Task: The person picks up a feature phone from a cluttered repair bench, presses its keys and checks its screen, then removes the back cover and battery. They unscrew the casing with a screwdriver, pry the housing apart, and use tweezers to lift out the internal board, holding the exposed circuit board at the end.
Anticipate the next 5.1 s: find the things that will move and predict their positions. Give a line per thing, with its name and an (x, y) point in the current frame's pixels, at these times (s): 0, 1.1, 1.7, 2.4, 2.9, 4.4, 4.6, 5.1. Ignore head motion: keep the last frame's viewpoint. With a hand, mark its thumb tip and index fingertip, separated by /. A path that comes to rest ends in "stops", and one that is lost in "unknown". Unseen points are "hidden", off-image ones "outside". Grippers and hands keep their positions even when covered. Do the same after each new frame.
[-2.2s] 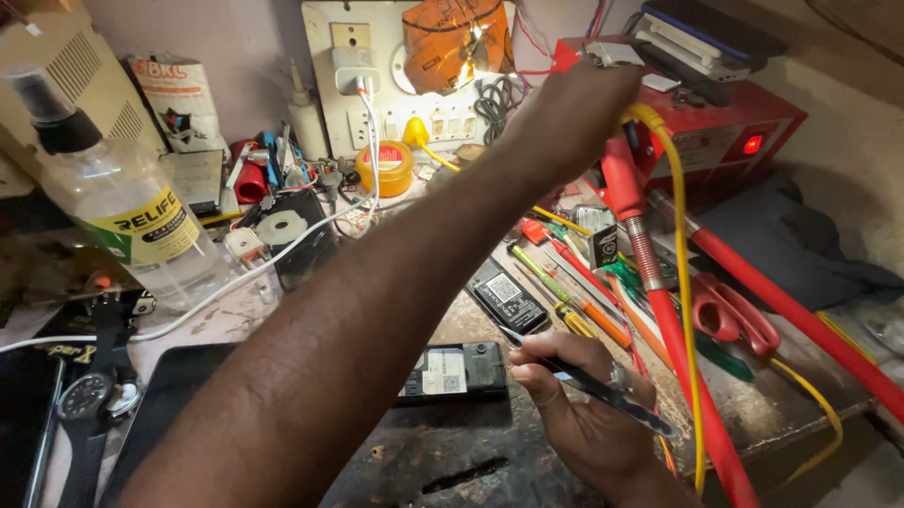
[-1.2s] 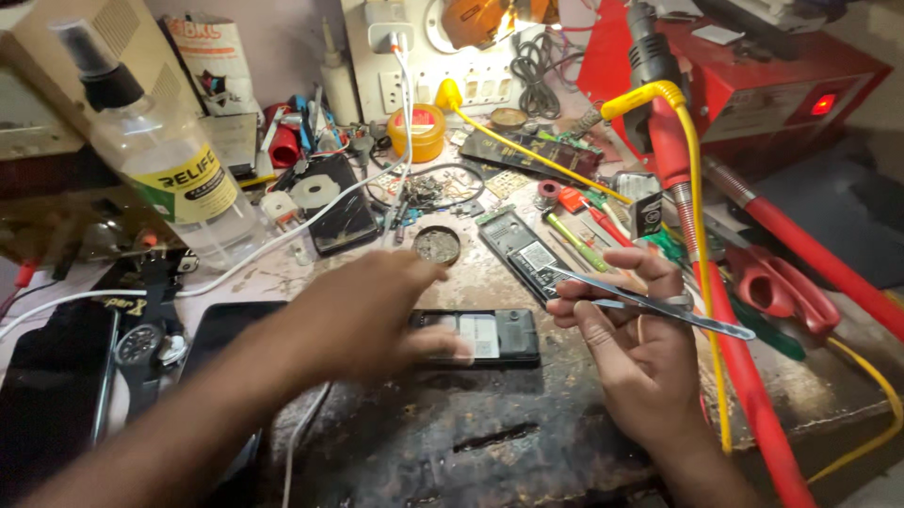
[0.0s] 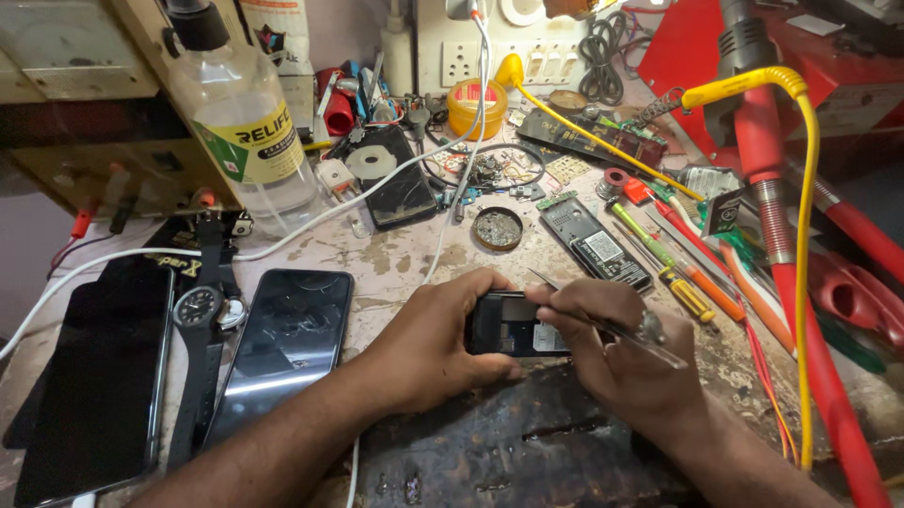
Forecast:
metal tweezers: (607, 322) (587, 210) (658, 320) (687, 269) (701, 223) (605, 292) (618, 280) (703, 280)
black rear phone housing frame: (534, 326) (549, 334) (542, 351) (564, 323) (611, 241) (584, 259) stops
black front phone housing with keypad: hidden hidden hidden (537, 370) (538, 365) (502, 264) (501, 262) (486, 273)
blue phone circuit board: (537, 329) (552, 332) (543, 344) (545, 364) (542, 358) (505, 258) (506, 256) (493, 267)
left hand: (518, 377)/(511, 305) (515, 374)/(508, 289) (508, 388)/(491, 316) (529, 379)/(513, 277) (516, 404)/(524, 279) (473, 257)/(503, 239) (473, 250)/(500, 242) (494, 292)/(495, 217)
right hand: (546, 316)/(565, 293) (553, 249)/(549, 227) (614, 373)/(618, 300) (623, 352)/(656, 304) (631, 268)/(670, 254) (532, 343)/(553, 335) (532, 332)/(569, 327) (694, 271)/(654, 298)

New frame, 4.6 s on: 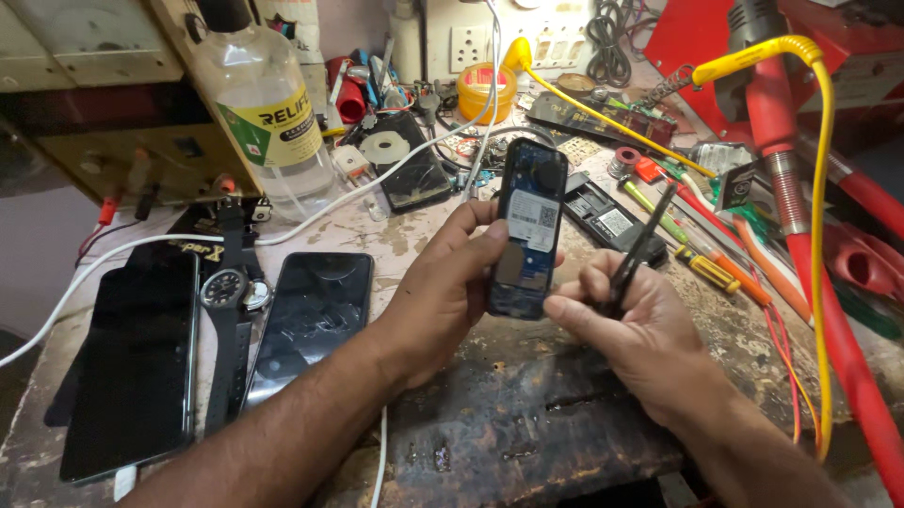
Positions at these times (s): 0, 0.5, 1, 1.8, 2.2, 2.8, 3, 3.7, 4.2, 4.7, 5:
metal tweezers: (638, 248) (729, 242) (720, 267) (716, 270) (711, 262) (643, 260) (592, 284) (587, 306) stops
black front phone housing with keypad: (523, 234) (508, 244) (511, 244) (506, 239) (484, 253) (484, 249) (482, 246) (502, 256) (503, 255) (417, 172) (394, 204)
blue phone circuit board: (527, 229) (516, 238) (520, 238) (515, 233) (510, 232) (494, 231) (493, 229) (527, 228) (655, 202) (654, 226) (633, 233)
left hand: (496, 221)/(521, 216) (519, 260)/(516, 190) (524, 264)/(523, 196) (514, 255)/(517, 204) (507, 257)/(483, 184) (505, 253)/(474, 190) (507, 251)/(472, 188) (523, 267)/(526, 214) (532, 301)/(431, 177) (410, 204)/(395, 108) (385, 216)/(377, 152)
right hand: (554, 303)/(590, 297) (714, 235)/(675, 264) (633, 293)/(640, 277) (619, 288)/(629, 274) (648, 265)/(647, 254) (631, 281)/(634, 243) (595, 308)/(599, 265) (585, 280)/(579, 269) (694, 272)/(671, 245) (685, 301)/(681, 277) (678, 305)/(670, 283)

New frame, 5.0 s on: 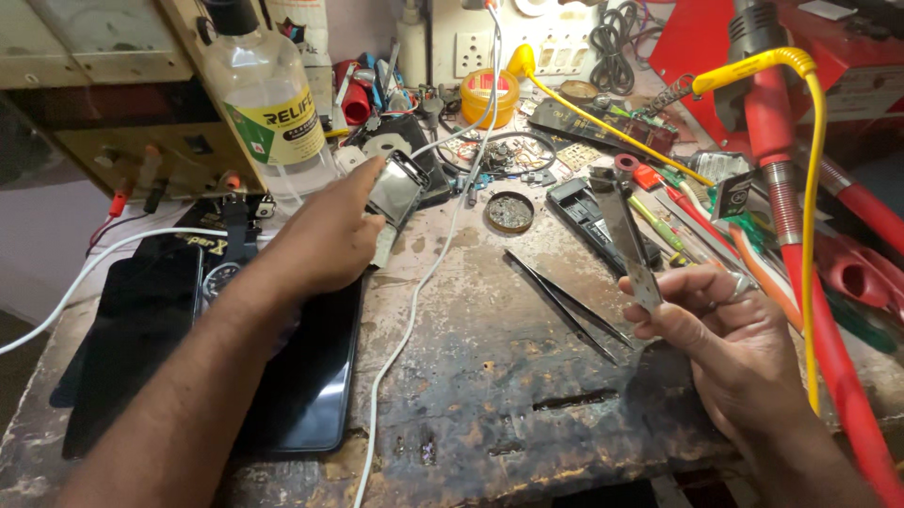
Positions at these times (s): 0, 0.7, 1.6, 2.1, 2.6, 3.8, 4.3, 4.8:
metal tweezers: (565, 301) hidden (575, 262) (599, 248) hidden hidden hidden hidden
blue phone circuit board: (624, 240) (558, 312) (482, 276) (487, 281) (489, 280) (547, 248) (552, 254) (557, 253)
left hand: (382, 216)/(376, 154) (558, 371)/(549, 270) (481, 315)/(486, 251) (498, 321)/(495, 250) (508, 305)/(506, 237) (480, 228)/(491, 245) (480, 236)/(488, 249) (478, 236)/(489, 250)
right hand: (666, 312)/(659, 290) (601, 374)/(601, 331) (591, 312)/(597, 299) (600, 301)/(614, 271) (539, 299)/(519, 242) (555, 279)/(528, 202) (569, 289)/(543, 212) (557, 277)/(549, 200)

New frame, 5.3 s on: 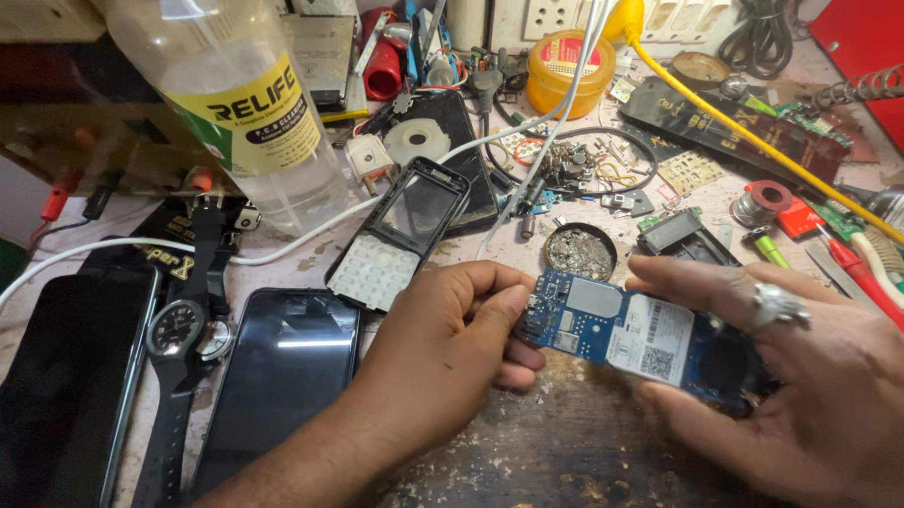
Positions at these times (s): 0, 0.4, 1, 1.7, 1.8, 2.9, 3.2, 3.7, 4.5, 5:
metal tweezers: hidden hidden (714, 346) hidden hidden hidden hidden hidden (703, 366) (763, 280)
blue phone circuit board: (640, 337) (636, 322) (632, 331) (651, 418) (657, 428) (636, 401) (638, 403) (606, 362) (616, 408) (621, 403)
left hand: (524, 293)/(543, 304) (529, 283)/(549, 299) (587, 332)/(605, 320) (656, 458)/(681, 385) (656, 472)/(671, 417) (643, 448)/(651, 421) (650, 444)/(652, 424) (629, 414)/(642, 350) (603, 415)/(642, 389) (612, 412)/(635, 383)
right hand: (647, 385)/(641, 253) (649, 375)/(639, 267) (638, 381)/(644, 274) (658, 457)/(619, 386) (665, 454)/(620, 381) (670, 428)/(620, 354) (658, 430)/(625, 383) (649, 410)/(599, 356) (753, 442)/(773, 406) (785, 347)/(782, 246)

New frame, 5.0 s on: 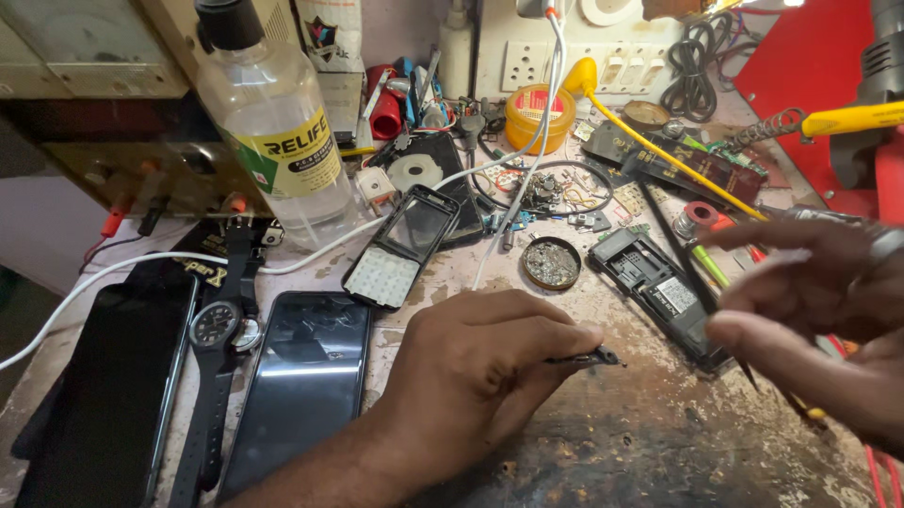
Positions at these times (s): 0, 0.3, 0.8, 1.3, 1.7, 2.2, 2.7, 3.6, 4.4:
metal tweezers: (692, 275) (793, 301) (741, 415) (731, 430) (735, 425) (737, 436) (735, 439) (742, 439) (730, 441)
left hand: (571, 368)/(584, 340) (571, 374)/(587, 343) (575, 374)/(586, 344) (570, 379)/(598, 348) (590, 378)/(604, 347) (590, 378)/(598, 345) (589, 374)/(602, 345) (598, 376)/(601, 348) (597, 374)/(611, 347)
right hand: (710, 326)/(703, 247) (777, 332)/(763, 261) (692, 417)/(730, 402) (669, 412)/(691, 412) (682, 422)/(712, 409) (673, 410)/(698, 404) (668, 441)/(657, 405) (678, 404)/(711, 401) (669, 437)/(656, 395)

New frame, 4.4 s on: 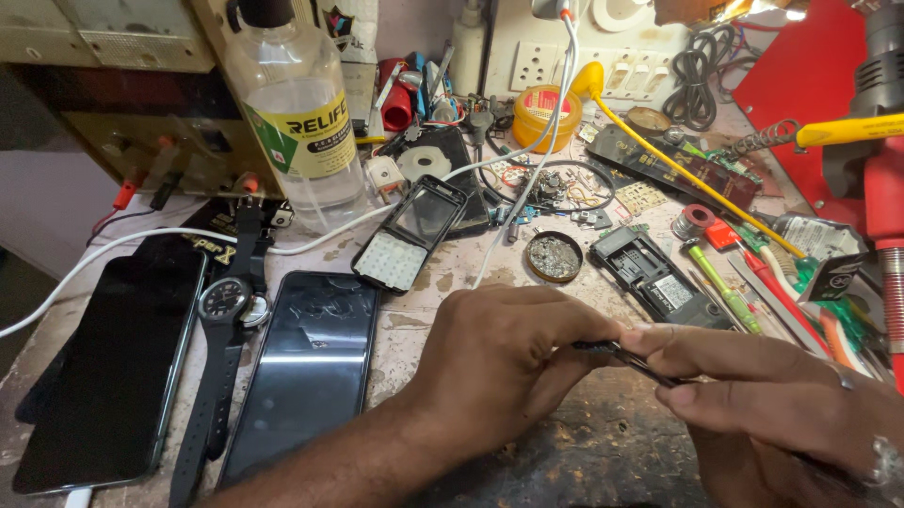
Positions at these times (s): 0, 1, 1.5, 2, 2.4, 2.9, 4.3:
metal tweezers: (727, 415) (753, 407) (752, 419) (746, 418) (749, 405) (755, 402) (759, 373)
blue phone circuit board: (592, 346) (593, 343) (595, 348) (594, 345) (598, 344) (602, 343) (610, 333)
left hand: (600, 359)/(615, 333) (609, 357)/(618, 330) (604, 359)/(617, 330) (611, 362)/(612, 335) (614, 359)/(614, 333) (621, 374)/(614, 336) (622, 366)/(612, 318)
right hand: (671, 412)/(660, 372) (685, 374)/(713, 374) (683, 398)/(703, 390) (676, 385)/(700, 378) (681, 364)/(697, 367) (692, 366)/(717, 372) (706, 355)/(784, 302)

